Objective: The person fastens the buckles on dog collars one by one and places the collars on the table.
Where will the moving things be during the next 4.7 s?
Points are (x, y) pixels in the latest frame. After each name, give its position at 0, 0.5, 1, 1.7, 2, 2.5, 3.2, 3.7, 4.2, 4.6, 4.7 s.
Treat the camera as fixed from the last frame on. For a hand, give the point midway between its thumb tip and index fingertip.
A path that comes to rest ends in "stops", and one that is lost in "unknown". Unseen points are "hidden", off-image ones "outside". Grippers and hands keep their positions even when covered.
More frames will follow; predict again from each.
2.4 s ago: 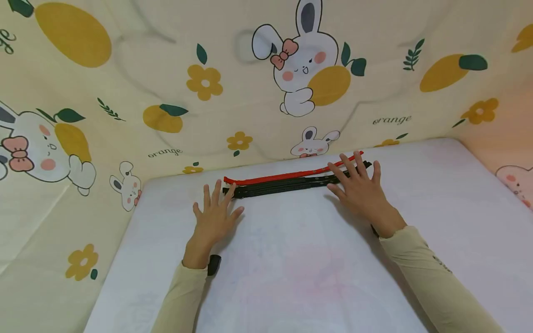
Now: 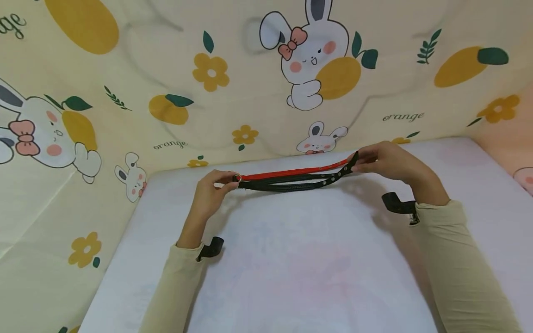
black dog collar: (296, 189) (292, 199) (289, 206) (289, 208) (289, 211) stops
left hand: (243, 178) (247, 169) (256, 173) (259, 174) (260, 174) (267, 176) (275, 184) (280, 188) (284, 191) (279, 188) (278, 187)
right hand: (356, 167) (342, 166) (330, 169) (321, 174) (319, 173) (313, 177) (308, 185) (302, 191) (297, 194) stops

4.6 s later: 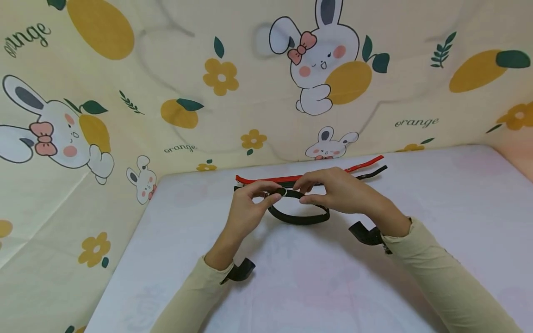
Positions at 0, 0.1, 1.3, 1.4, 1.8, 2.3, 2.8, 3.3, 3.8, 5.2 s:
right hand: (303, 198) (304, 199) (309, 186) (309, 186) (308, 188) (308, 194) (306, 194) (301, 194) (301, 197) (291, 188)

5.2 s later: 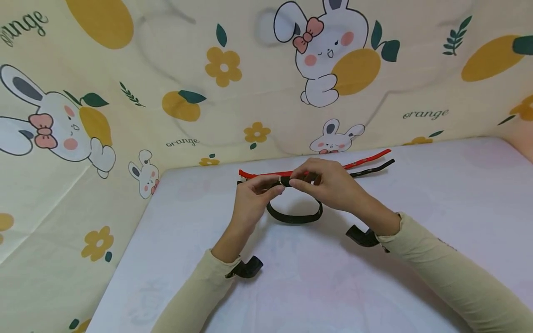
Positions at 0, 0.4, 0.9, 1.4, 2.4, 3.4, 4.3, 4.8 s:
black dog collar: (295, 219) (295, 217) (294, 216) (303, 215) (302, 216) (302, 217) (300, 210) (306, 201)
left hand: (288, 182) (289, 182) (287, 182) (285, 183) (288, 185) (290, 186) (284, 178) (289, 164)
right hand: (296, 182) (295, 185) (301, 191) (306, 189) (305, 190) (304, 190) (299, 178) (310, 167)

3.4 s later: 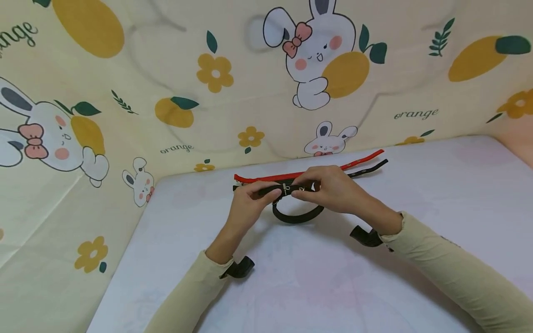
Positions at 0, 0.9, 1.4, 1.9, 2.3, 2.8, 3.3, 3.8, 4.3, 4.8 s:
black dog collar: (297, 219) (295, 213) (301, 203) (299, 204) (298, 201) stops
left hand: (285, 188) (278, 181) (283, 167) (279, 166) (277, 163) (283, 166) stops
right hand: (298, 192) (293, 180) (303, 169) (303, 168) (302, 162) (301, 159) stops

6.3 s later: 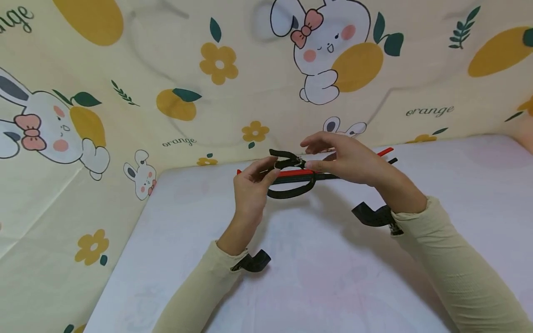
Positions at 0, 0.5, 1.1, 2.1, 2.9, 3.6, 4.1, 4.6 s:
black dog collar: (290, 193) (301, 204) (299, 199) (294, 195) (297, 199) (297, 198) (302, 204) (294, 196)
left hand: (283, 164) (295, 171) (294, 174) (292, 172) (287, 166) (280, 163) (285, 162) (270, 155)
right hand: (308, 158) (300, 159) (300, 162) (300, 171) (302, 170) (303, 162) (309, 155) (313, 156)

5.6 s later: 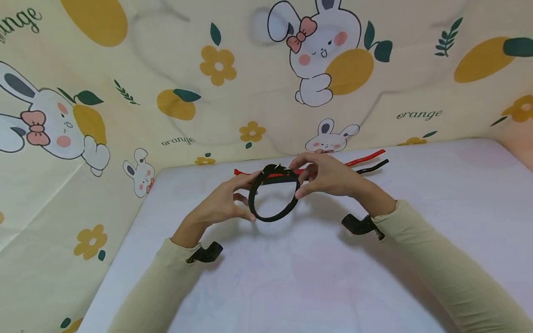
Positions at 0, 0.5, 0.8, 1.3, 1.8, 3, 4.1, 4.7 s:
black dog collar: (274, 218) (253, 234) stops
left hand: (265, 194) (243, 207) (242, 212) (240, 212) (235, 193) (239, 185) (238, 182) (241, 174)
right hand: (297, 183) (276, 216) (272, 217) (268, 213) (302, 186) (381, 163) (372, 166) (362, 166)

